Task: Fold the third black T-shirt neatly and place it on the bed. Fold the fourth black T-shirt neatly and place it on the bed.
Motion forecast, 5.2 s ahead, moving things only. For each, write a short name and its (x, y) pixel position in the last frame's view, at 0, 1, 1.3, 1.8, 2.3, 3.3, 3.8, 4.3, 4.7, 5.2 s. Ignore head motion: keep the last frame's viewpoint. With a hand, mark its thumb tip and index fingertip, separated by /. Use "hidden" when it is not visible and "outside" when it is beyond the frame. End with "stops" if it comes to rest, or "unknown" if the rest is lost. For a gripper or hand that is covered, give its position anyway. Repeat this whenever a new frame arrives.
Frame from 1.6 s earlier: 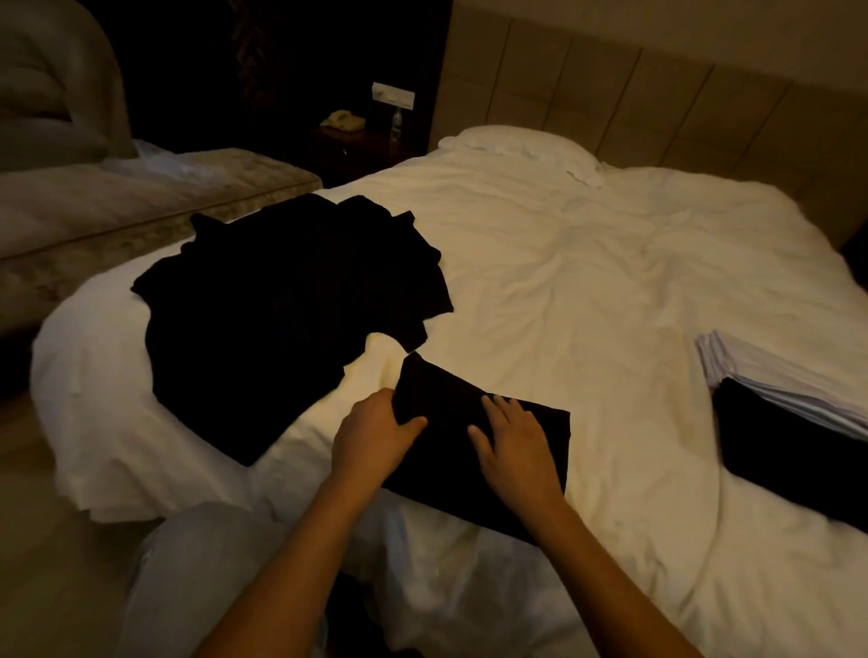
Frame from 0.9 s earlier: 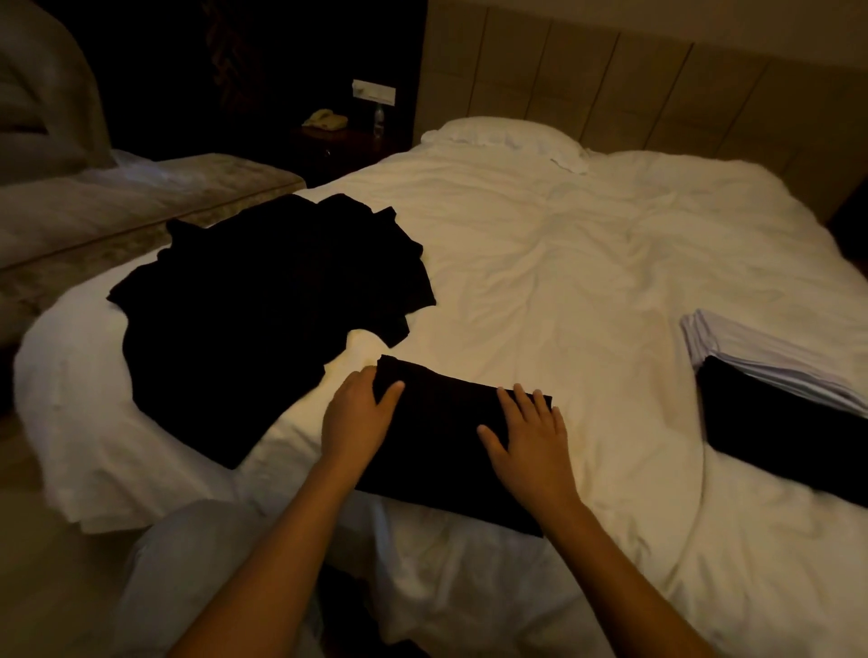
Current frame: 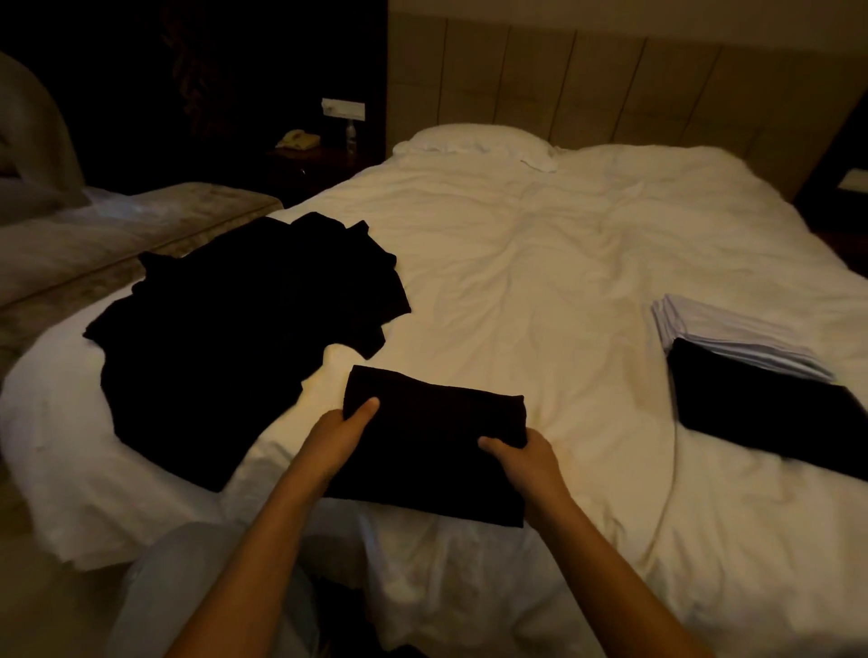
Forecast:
folded black T-shirt: (431, 448) (722, 425) (753, 396) (722, 411) (722, 403) (747, 391) stops
black T-shirt with white graphic print: (237, 342) (237, 342) (237, 342) (237, 342) (237, 342) (237, 342) (237, 342) (247, 333) (265, 323) (341, 355)
left hand: (377, 396)/(369, 413) (730, 384)/(736, 394) (754, 348)/(760, 347) (731, 366)/(700, 340) (753, 381)/(732, 356) (305, 354)/(285, 333) (238, 341)/(208, 323) (224, 357)/(226, 355) (238, 318)/(249, 322) (336, 312)/(349, 321)
right hand: (482, 438)/(494, 433) outside outside (856, 411)/outside (843, 394)/(824, 406) (374, 342)/(389, 318) (274, 327)/(290, 302) (277, 335)/(278, 336) (304, 312)/(291, 316) (383, 304)/(376, 327)

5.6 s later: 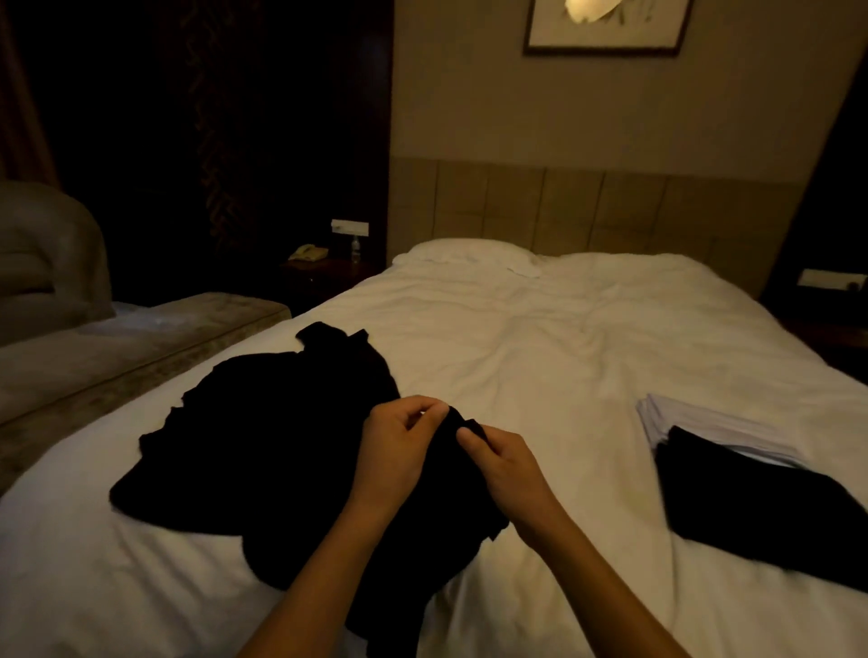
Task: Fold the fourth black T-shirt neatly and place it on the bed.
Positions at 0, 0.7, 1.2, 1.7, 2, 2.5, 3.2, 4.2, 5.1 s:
black T-shirt with white graphic print: (420, 522) (620, 469) (737, 359) (666, 329) (602, 326) (628, 343) (688, 412) (560, 383) (621, 415)
left hand: (441, 404)/(456, 417) (778, 184)/(767, 207) outside outside outside outside outside outside outside
right hand: (455, 427)/(458, 461) (828, 157)/(760, 206) outside outside unknown

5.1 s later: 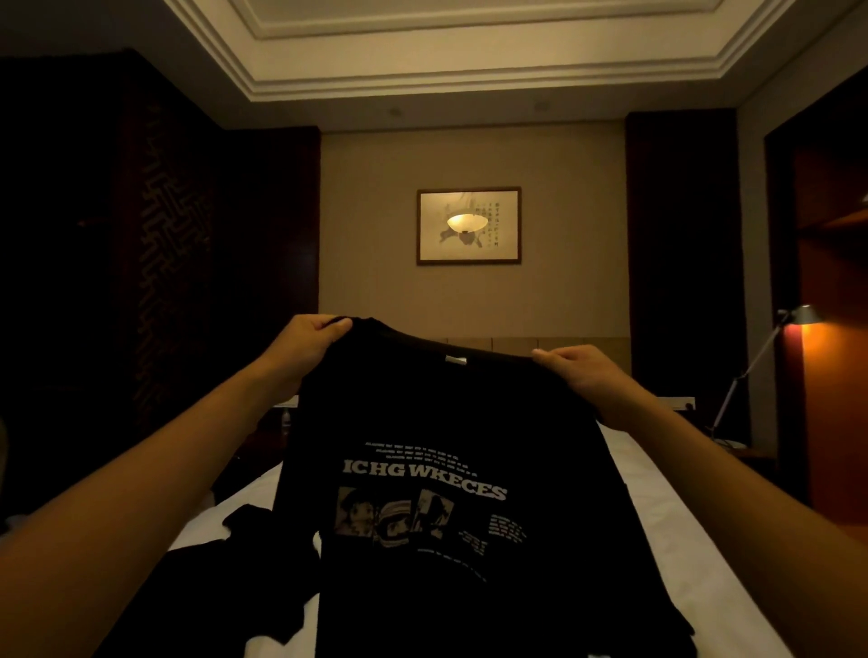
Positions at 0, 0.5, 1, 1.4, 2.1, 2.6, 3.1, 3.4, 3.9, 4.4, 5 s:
black T-shirt with white graphic print: (454, 543) (460, 558) (428, 581) (434, 572) (426, 608) (409, 657) outside (405, 617) stops
left hand: (348, 322)/(363, 330) (356, 338)/(373, 343) (339, 349)/(352, 360) (340, 359)/(357, 368) (352, 388)/(331, 399) (343, 492)/(328, 502) (351, 516)/(344, 530) (354, 479)/(341, 490) (358, 507)/(346, 514) (358, 514)/(349, 513) (367, 593)/(362, 579)
right hand: (533, 351)/(532, 380) (536, 336)/(536, 372) (546, 390)/(526, 396) (539, 366)/(527, 371) (525, 405)/(547, 421) (491, 502)/(500, 513) (477, 515)/(490, 535) (461, 480)/(478, 492) (448, 506)/(461, 514) (448, 514)/(456, 511) (439, 587)/(443, 578)

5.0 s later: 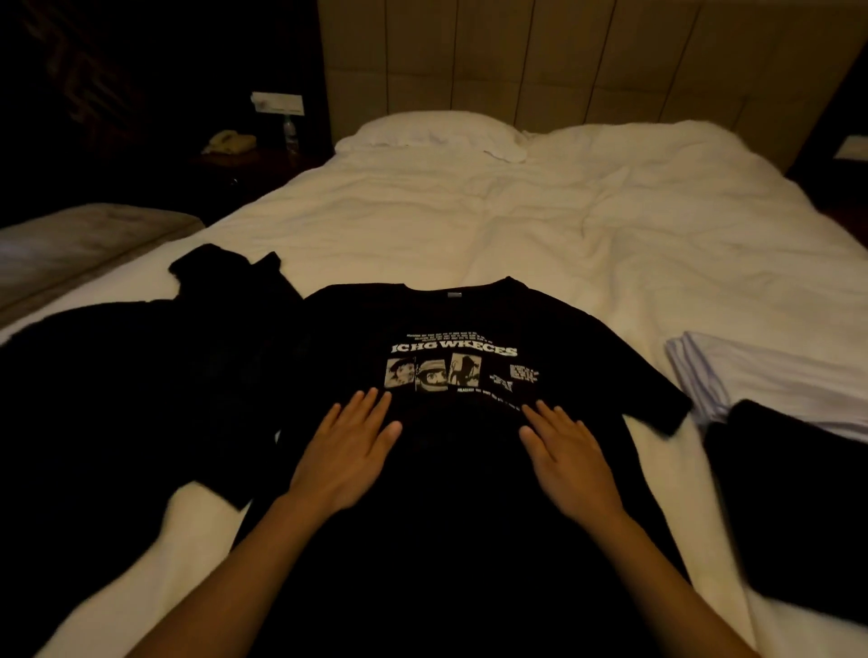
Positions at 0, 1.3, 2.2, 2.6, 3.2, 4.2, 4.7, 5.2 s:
black T-shirt with white graphic print: (458, 454) (460, 549) (459, 582) (457, 565) (469, 562) (454, 597) (458, 583) (458, 592)
left hand: (396, 421)/(386, 388) outside outside outside outside outside outside outside
right hand: (525, 423)/(526, 400) outside outside outside outside outside outside outside

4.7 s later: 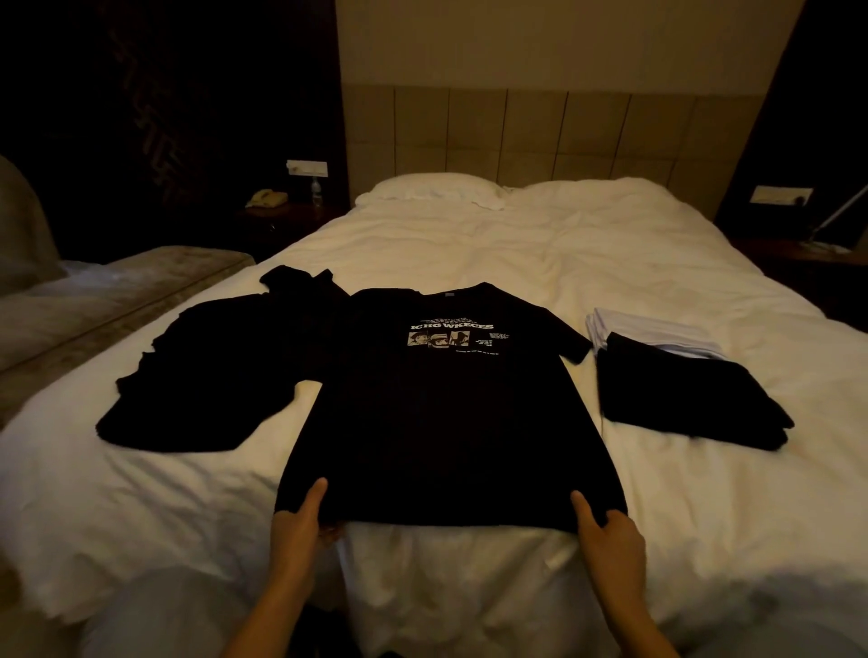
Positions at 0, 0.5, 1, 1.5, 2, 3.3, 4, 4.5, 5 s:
black T-shirt with white graphic print: (452, 404) (451, 401) (453, 401) (454, 403) (447, 393) (450, 370) (444, 373) (444, 372) (438, 376)
left hand: (325, 484)/(325, 488) (369, 493)/(368, 481) (360, 493)/(369, 499) (390, 492)/(405, 525) (494, 389)/(477, 365) (537, 320)/(530, 309) (536, 332)/(533, 322) (536, 330)/(532, 321) (531, 326)/(529, 319)
right hand: (581, 493)/(591, 543) (545, 493)/(546, 497) (567, 511)/(561, 520) (552, 514)/(541, 545) (563, 382)/(574, 377) (599, 289)/(604, 289) (583, 317)/(592, 317) (579, 306)/(577, 305) (550, 321)/(565, 324)

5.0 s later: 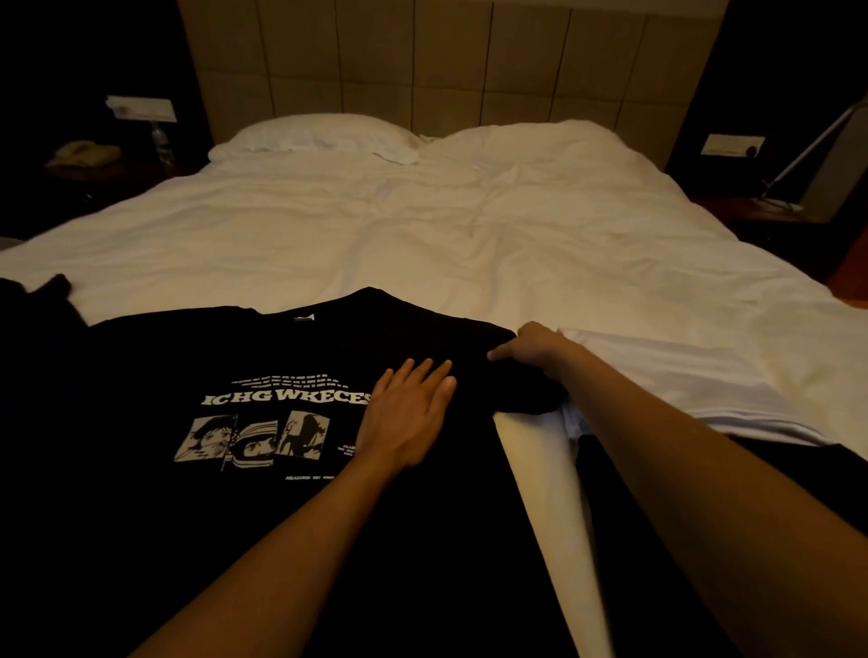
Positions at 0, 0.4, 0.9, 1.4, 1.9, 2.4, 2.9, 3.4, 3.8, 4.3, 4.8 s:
black T-shirt with white graphic print: (264, 502) (264, 503) (266, 504) (265, 505) (261, 500) (319, 507) (296, 503) (313, 510) (312, 513) (297, 521) (158, 595)
left hand: (447, 377)/(447, 356) (449, 378)/(451, 358) (452, 383)/(452, 357) (438, 366)/(442, 351) (353, 333)/(380, 337) (400, 341)/(371, 343) (330, 363)/(303, 348) (422, 323)/(400, 320) (415, 311)/(404, 327) (390, 423)/(379, 371) (58, 441)/(42, 393)
right hand: (484, 356)/(510, 354) (506, 313)/(510, 328) (549, 298)/(556, 304) (454, 256)/(471, 263) (458, 371)/(468, 373) (466, 387)/(470, 377) (468, 381)/(476, 383) (462, 402)/(467, 399) (482, 401)/(481, 391) (452, 404)/(464, 381) (236, 402)/(265, 350)

